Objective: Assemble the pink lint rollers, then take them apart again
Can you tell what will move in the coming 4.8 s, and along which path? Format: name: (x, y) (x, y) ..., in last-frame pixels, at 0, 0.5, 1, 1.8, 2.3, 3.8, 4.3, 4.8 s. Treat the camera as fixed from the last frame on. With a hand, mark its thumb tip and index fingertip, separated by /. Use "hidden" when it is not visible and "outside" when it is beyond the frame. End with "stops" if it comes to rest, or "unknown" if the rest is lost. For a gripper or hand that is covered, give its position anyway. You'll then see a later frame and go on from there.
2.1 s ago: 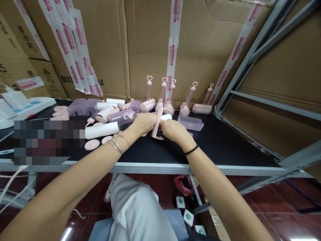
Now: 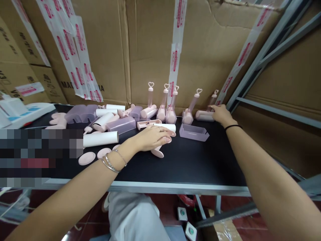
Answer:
pink lint roller frame: (159, 149) (166, 141) (163, 140) (196, 133) (200, 134) stops
white adhesive roll: (168, 127) (168, 127) (168, 127) (185, 127) (172, 126) (173, 129) (192, 129) (187, 129)
heart-topped roller handle: (147, 124) (147, 124) (147, 124) (147, 124) (147, 124) hidden (184, 140) (182, 138)
pink lint roller frame: (207, 114) (207, 117) (230, 134) (238, 145) (238, 146) (235, 146) (240, 147) (242, 149)
translucent purple roller cover: (205, 118) (205, 120) (228, 140) (234, 151) (235, 152) (232, 152) (236, 153) (238, 155)
heart-topped roller handle: (214, 100) (220, 102) (244, 115) (261, 124) (260, 125) (256, 123) (262, 124) (264, 125)
left hand: (169, 138)/(174, 138) (171, 149)/(173, 144) (165, 154)/(162, 125) (192, 137)/(193, 127) (172, 138)/(180, 133) unknown
right hand: (214, 113)/(210, 107) (209, 116)/(208, 114) (231, 131)/(226, 132) (237, 137)/(227, 134) (237, 138)/(226, 135) (236, 138)/(225, 135) (240, 140)/(229, 138) (239, 140)/(230, 139)

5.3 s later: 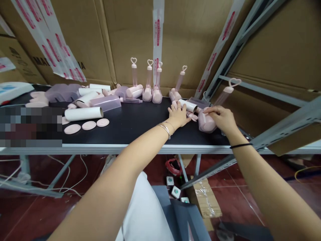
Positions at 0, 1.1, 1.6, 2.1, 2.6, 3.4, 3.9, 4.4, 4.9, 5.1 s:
white adhesive roll: (188, 106) (181, 104) stops
pink lint roller frame: (208, 118) (138, 88) (167, 80) (156, 76) (144, 89) (133, 104) (135, 105) (133, 104) (140, 107) (135, 109)
translucent purple roller cover: (205, 124) (131, 92) (150, 109) (156, 107) (166, 104) stops
white adhesive roll: hidden (140, 92) (166, 80) (152, 79) (144, 96) (144, 104) (146, 106) (145, 103) (150, 93) (149, 90)
heart-topped roller handle: (224, 96) (148, 79) (180, 86) (170, 70) (142, 113) hidden hidden (95, 102) stops
left hand: (191, 119)/(185, 107) (130, 81)/(130, 85) (147, 98)/(148, 102) (154, 116)/(158, 112) (133, 83)/(141, 82) (134, 88)/(142, 91) (138, 93)/(143, 94) (135, 91)/(140, 92) (149, 105)/(146, 89) (144, 97)/(138, 88)
right hand: (211, 114)/(204, 113) (151, 86)/(154, 85) (176, 78)/(175, 76) (161, 75)/(162, 73) (143, 89)/(144, 88) (135, 104)/(141, 97) (141, 105)/(142, 99) (142, 103)/(142, 93) (156, 79)/(158, 89) (161, 80)/(159, 92)

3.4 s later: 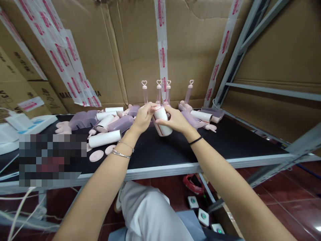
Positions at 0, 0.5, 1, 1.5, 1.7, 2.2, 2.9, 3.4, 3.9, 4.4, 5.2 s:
white adhesive roll: (163, 121) (166, 122) (164, 120) (167, 110) (165, 106) (153, 113) (154, 118) (153, 117) (145, 111) (147, 113) (160, 113)
left hand: (155, 108)/(159, 109) (160, 111)/(161, 111) (156, 110)/(157, 110) (168, 121)/(161, 106) (162, 114)/(154, 106) (159, 115)/(154, 105) (161, 117)/(156, 110) (160, 118)/(155, 110) (136, 101)/(135, 104) (139, 102)/(135, 103) unknown
right hand: (155, 123)/(159, 114) (161, 122)/(161, 116) (162, 121)/(160, 111) (173, 96)/(174, 105) (176, 96)/(174, 107) (163, 112)/(159, 113) (165, 114)/(162, 115) (165, 114)/(162, 114) (164, 116)/(160, 116) stops

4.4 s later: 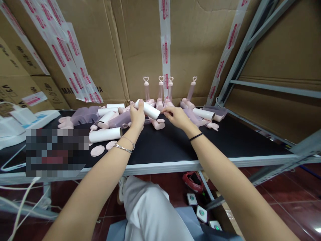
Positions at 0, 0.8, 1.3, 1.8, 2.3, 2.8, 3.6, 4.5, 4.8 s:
pink lint roller frame: (157, 124) (157, 124) (156, 122) (159, 112) (157, 114) (159, 119) (160, 119) (156, 123) (157, 124)
white adhesive roll: (148, 110) (161, 110) (170, 110) (170, 115) (169, 114) (168, 113) (168, 113) (169, 116) (166, 115)
heart-topped roller handle: (146, 122) (146, 122) (131, 124) (138, 115) (135, 116) (136, 116) (134, 119) (131, 126) (130, 129)
right hand: (165, 114)/(160, 115) (167, 114)/(163, 115) (170, 117)/(173, 111) (175, 106)/(169, 104) (161, 116)/(162, 122) (162, 120)/(161, 123) (164, 122)/(163, 124) (178, 111)/(174, 111) (172, 119)/(166, 116)

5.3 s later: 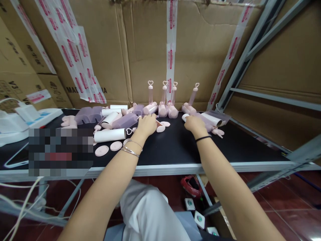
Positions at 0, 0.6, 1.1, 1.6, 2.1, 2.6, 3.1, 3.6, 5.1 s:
pink lint roller frame: (160, 127) (160, 127) (160, 127) (160, 127) (166, 127) (166, 125) (177, 127) (182, 124) (182, 124)
translucent purple roller cover: (206, 123) (213, 123) stops
white adhesive roll: (186, 118) (194, 120) (202, 122) stops
heart-topped roller handle: (133, 131) (133, 131) (133, 131) (133, 131) (138, 129) (156, 128) (173, 127) hidden hidden
pink lint roller with heart handle: (189, 108) (187, 107) (187, 109) (188, 108) (189, 106) (175, 88) (161, 103) (158, 106) (157, 113)
translucent purple roller cover: (188, 110) (185, 109) (186, 111) (186, 110) (188, 108) (172, 94) (160, 107) (157, 112) (153, 115)
left hand: (155, 120)/(155, 118) (155, 121)/(155, 120) (155, 121)/(156, 120) (155, 123)/(157, 121) (159, 123)/(164, 120) (154, 128)/(158, 121) (161, 128)/(167, 125) (149, 107)/(150, 106) (153, 110)/(145, 109)
right hand: (188, 122)/(186, 121) (189, 107)/(189, 106) (190, 109)/(192, 108) (184, 111)/(187, 107) (193, 107)/(195, 102) (180, 93)/(182, 88) (167, 105)/(167, 100) (167, 111)/(169, 107) (166, 123)/(172, 121)

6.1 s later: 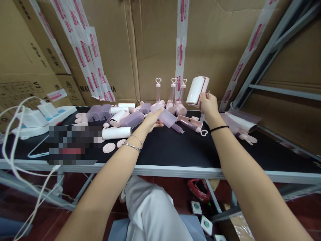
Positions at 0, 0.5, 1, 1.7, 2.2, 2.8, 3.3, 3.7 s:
pink lint roller with heart handle: (198, 92) (169, 105) (151, 111) (166, 117) (170, 116) (171, 117) (170, 121) (169, 123)
translucent purple roller cover: (168, 119) (187, 136) stops
left hand: (164, 107)/(162, 113) (157, 99)/(165, 106) unknown
right hand: (199, 92)/(197, 97) (172, 105)/(177, 109) (166, 117)/(166, 120) (163, 115)/(165, 106) (167, 115)/(168, 109) (167, 118)/(166, 110) (160, 122)/(162, 114) (158, 126)/(156, 116)

